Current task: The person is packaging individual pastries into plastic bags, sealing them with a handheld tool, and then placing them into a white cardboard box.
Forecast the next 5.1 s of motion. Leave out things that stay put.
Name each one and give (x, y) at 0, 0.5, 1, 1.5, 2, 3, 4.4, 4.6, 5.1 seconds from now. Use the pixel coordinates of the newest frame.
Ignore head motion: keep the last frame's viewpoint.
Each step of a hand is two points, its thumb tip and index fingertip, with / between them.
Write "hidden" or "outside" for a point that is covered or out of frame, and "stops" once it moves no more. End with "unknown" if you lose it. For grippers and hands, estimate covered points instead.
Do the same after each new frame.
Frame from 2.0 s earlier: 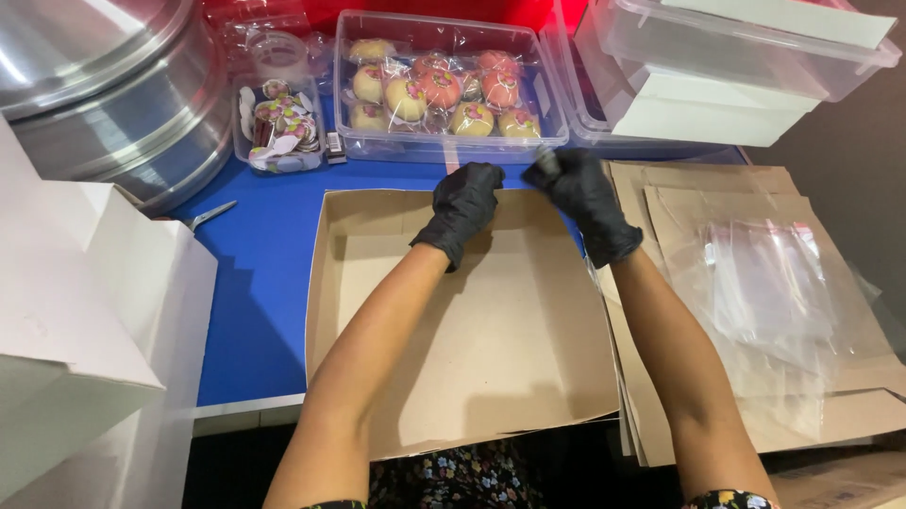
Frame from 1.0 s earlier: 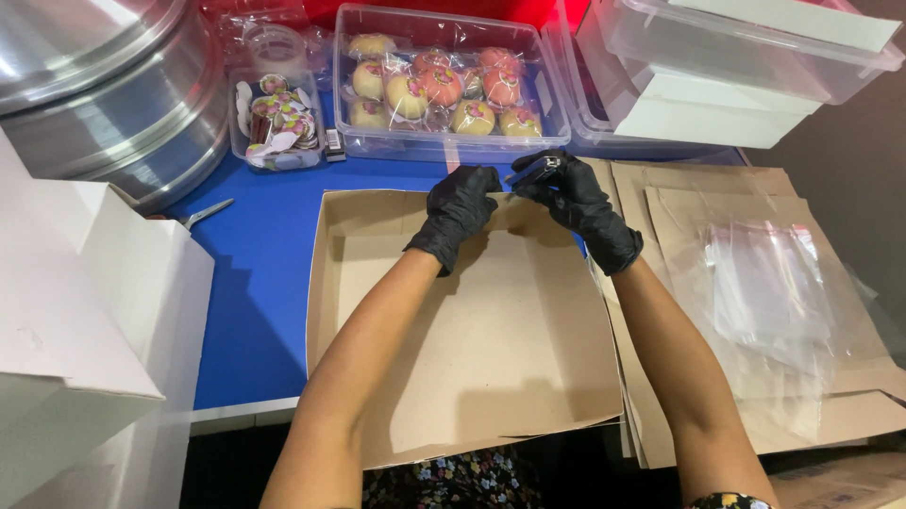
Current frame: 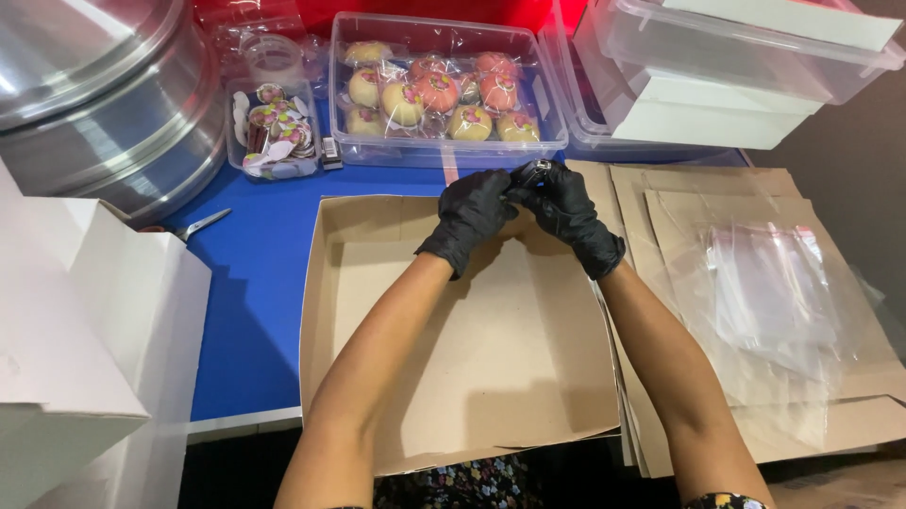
metal stapler: (529, 175) (541, 178) (661, 202) (662, 246) stops
brown cardboard box base: (462, 331) (460, 333) (444, 342) (446, 331) (464, 260) stops
wrapped yellow pastry: (402, 102) (402, 102) (402, 102) (402, 102) (402, 102) (420, 100) (386, 244) stops
wrapped yellow pastry: (470, 124) (470, 124) (470, 124) (470, 124) (470, 124) hidden (456, 147) (457, 150) (516, 66)
left hand: (518, 211)/(509, 190) (487, 205)/(497, 166) (342, 190)/(350, 149) (333, 197)/(326, 189) (323, 114)/(308, 113) (382, 69)/(376, 79) (360, 217)/(366, 211) (369, 222)/(376, 212) (385, 239)/(397, 221)
right hand: (505, 193)/(513, 190) (514, 191)/(520, 187) (651, 205)/(662, 208) (536, 225)/(540, 205) (482, 107)/(479, 88) (421, 82)/(432, 72) (447, 171)/(471, 132) (438, 141)/(467, 116) (492, 89)/(508, 49)

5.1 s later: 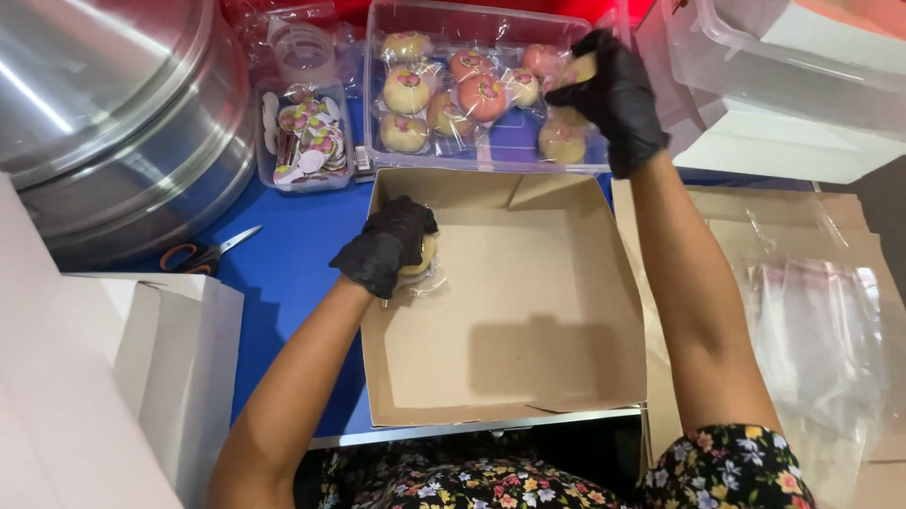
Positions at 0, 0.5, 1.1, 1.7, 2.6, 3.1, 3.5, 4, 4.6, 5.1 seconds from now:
wrapped yellow pastry: (418, 254) (401, 238) (404, 246) (412, 247) stops
wrapped yellow pastry: (573, 88) (468, 248) (462, 262) (475, 255) stops
wrapped yellow pastry: (562, 141) (562, 141) (562, 141) (544, 145) (516, 251) (530, 262) (519, 260) (526, 260) (529, 256) (531, 252)
wrapped yellow pastry: (406, 91) (406, 91) (406, 91) (406, 91) (406, 91) (406, 91) (410, 91) (406, 95) (467, 250) (429, 337)
left hand: (415, 248)/(428, 229) (428, 280)/(432, 217) (441, 303)/(453, 229) (468, 289)/(491, 239) (468, 285)/(472, 219) (477, 310)/(467, 231) (410, 67)/(383, 48) (444, 107)/(397, 72) (451, 199)/(447, 196) (441, 334)/(432, 263)
right hand: (543, 109)/(565, 65) (455, 249)/(466, 203) (455, 292)/(453, 211) (516, 151)/(559, 116) (509, 259)/(525, 206) (478, 294)/(471, 229) (499, 260)/(489, 211) (504, 253)/(494, 216) (465, 227)/(471, 190) (465, 242)/(457, 247)

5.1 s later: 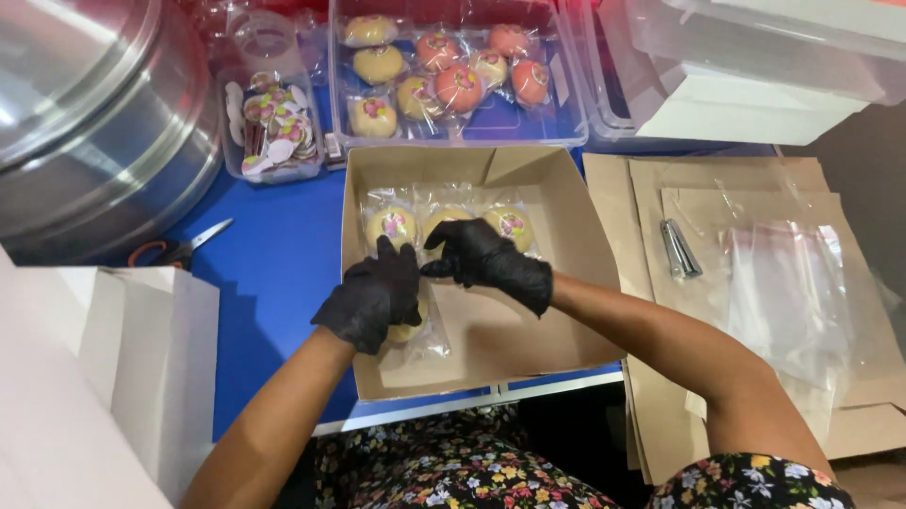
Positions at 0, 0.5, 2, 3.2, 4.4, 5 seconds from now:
wrapped yellow pastry: (372, 116) (367, 106) (461, 303) (464, 318) stops
wrapped yellow pastry: (419, 98) (419, 98) (419, 98) (428, 124) (518, 295) (522, 311)
left hand: (420, 317)/(407, 247) (388, 130)/(376, 85) (364, 303)/(393, 274) (426, 102)/(349, 73) (479, 358)/(497, 279) (416, 72)/(410, 60)
right hand: (435, 221)/(429, 227) (465, 162)/(450, 147) (446, 283)/(450, 240) (481, 249)/(474, 231) (517, 297)/(517, 229) (488, 317)/(466, 264)

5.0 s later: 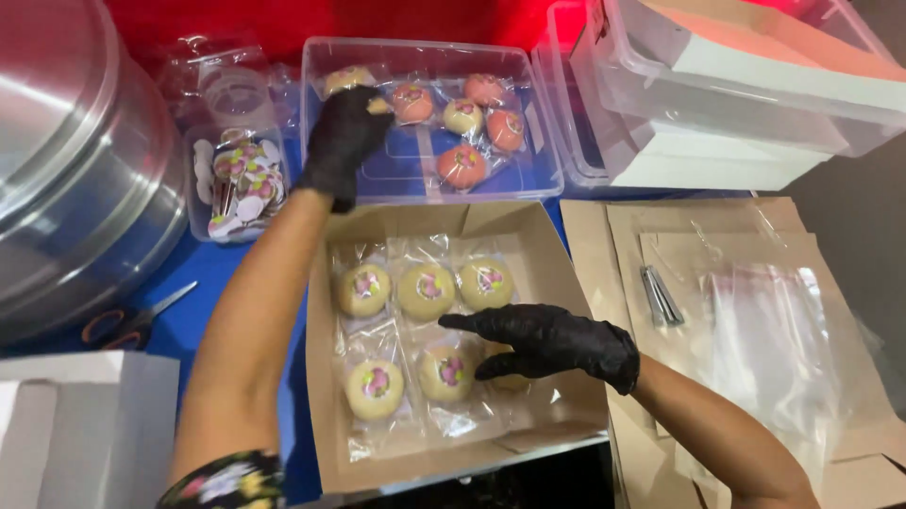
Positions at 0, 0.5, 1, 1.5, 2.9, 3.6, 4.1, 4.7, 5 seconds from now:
wrapped yellow pastry: (348, 81) (361, 84) (388, 88) (452, 353) (442, 430) (439, 420) stops
wrapped pink pastry: (505, 130) (505, 130) (505, 130) (505, 130) (503, 136) (513, 119) (406, 182) (411, 333) (413, 337)
left hand: (397, 127)/(391, 115) (371, 77)/(320, 83) (369, 79)/(360, 80) (400, 256)/(394, 239) (418, 462)/(480, 337) (445, 205)/(434, 181) (436, 185)/(410, 161) (395, 401)/(385, 293) (409, 375)/(408, 294)
right hand: (472, 385)/(449, 326) (497, 355)/(465, 310) (501, 238)/(491, 198) (448, 367)/(430, 317) (496, 168)/(494, 144) (506, 151)/(495, 102) (439, 194)/(473, 112) (419, 342)/(417, 278) (449, 318)/(426, 269)

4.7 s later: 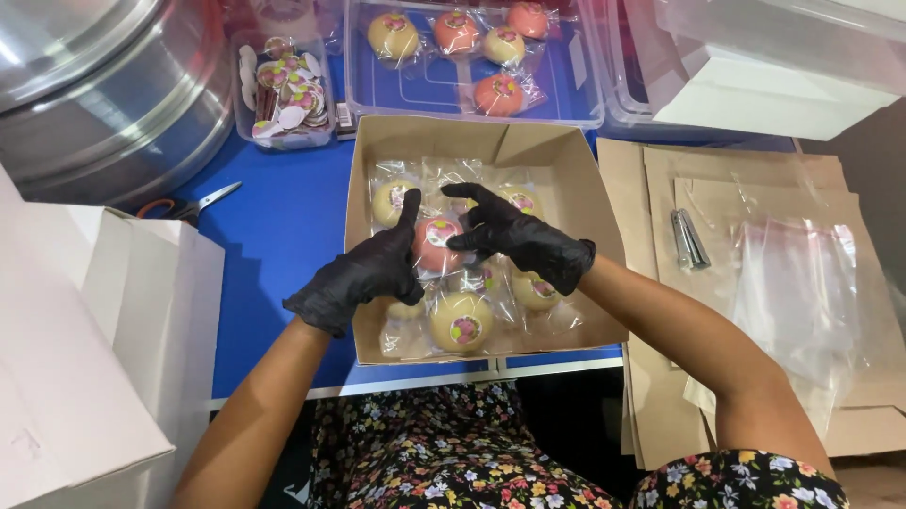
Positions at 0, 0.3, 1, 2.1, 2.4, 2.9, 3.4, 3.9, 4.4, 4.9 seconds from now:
wrapped yellow pastry: (392, 35) (392, 35) (392, 35) (392, 35) (392, 35) (392, 35) (395, 44) (411, 16) (439, 188) (443, 234)
wrapped pale yellow pastry: (504, 45) (504, 45) (504, 45) (504, 45) (504, 45) (504, 45) (504, 45) (501, 36) (492, 169) (508, 242)
wrapped pink pastry: (437, 243) (439, 249) (443, 273) (436, 252) (444, 247) (478, 139) (540, 106) stops
left hand: (419, 305)/(414, 206) (434, 283)/(436, 208) (441, 287)/(466, 216) (402, 259)/(390, 249) (437, 262)/(424, 258) (441, 116)/(443, 104) (397, 41)/(363, 24) (427, 14)/(396, 14) (459, 181)/(410, 130) (459, 242)/(432, 181)
right hand: (446, 248)/(447, 189) (476, 229)/(457, 181) (480, 99)/(507, 54) (432, 257)/(436, 201) (447, 246)/(450, 197) (509, 127)/(508, 55) (519, 42)/(516, 34) (483, 60)/(507, 31) (493, 148)/(509, 112) (491, 228)/(504, 170)

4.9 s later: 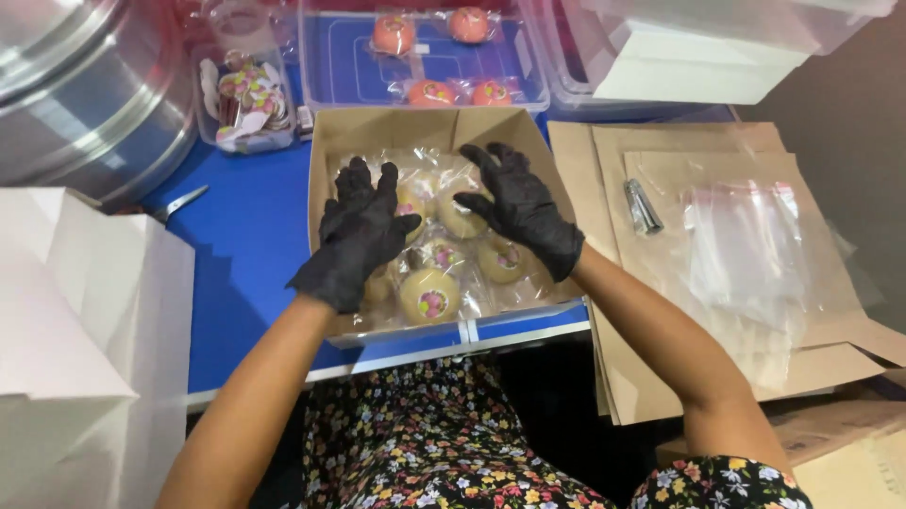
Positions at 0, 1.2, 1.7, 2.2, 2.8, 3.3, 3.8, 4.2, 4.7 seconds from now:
brown cardboard box base: (442, 226) (442, 226) (442, 226) (442, 226) (442, 226) (442, 226) (351, 341) (346, 349) (336, 275)
white cardboard box lid: hidden hidden (475, 153) (462, 203) (456, 202) (462, 203) (462, 207) (468, 197) (482, 234)
left hand: (421, 222)/(391, 168) (372, 135)/(352, 68) (373, 170)/(360, 131) (359, 177)/(329, 135) (357, 211)/(323, 182) (312, 322)/(314, 291) (346, 310)/(332, 280) (293, 247)/(331, 229) (340, 129)/(333, 105)

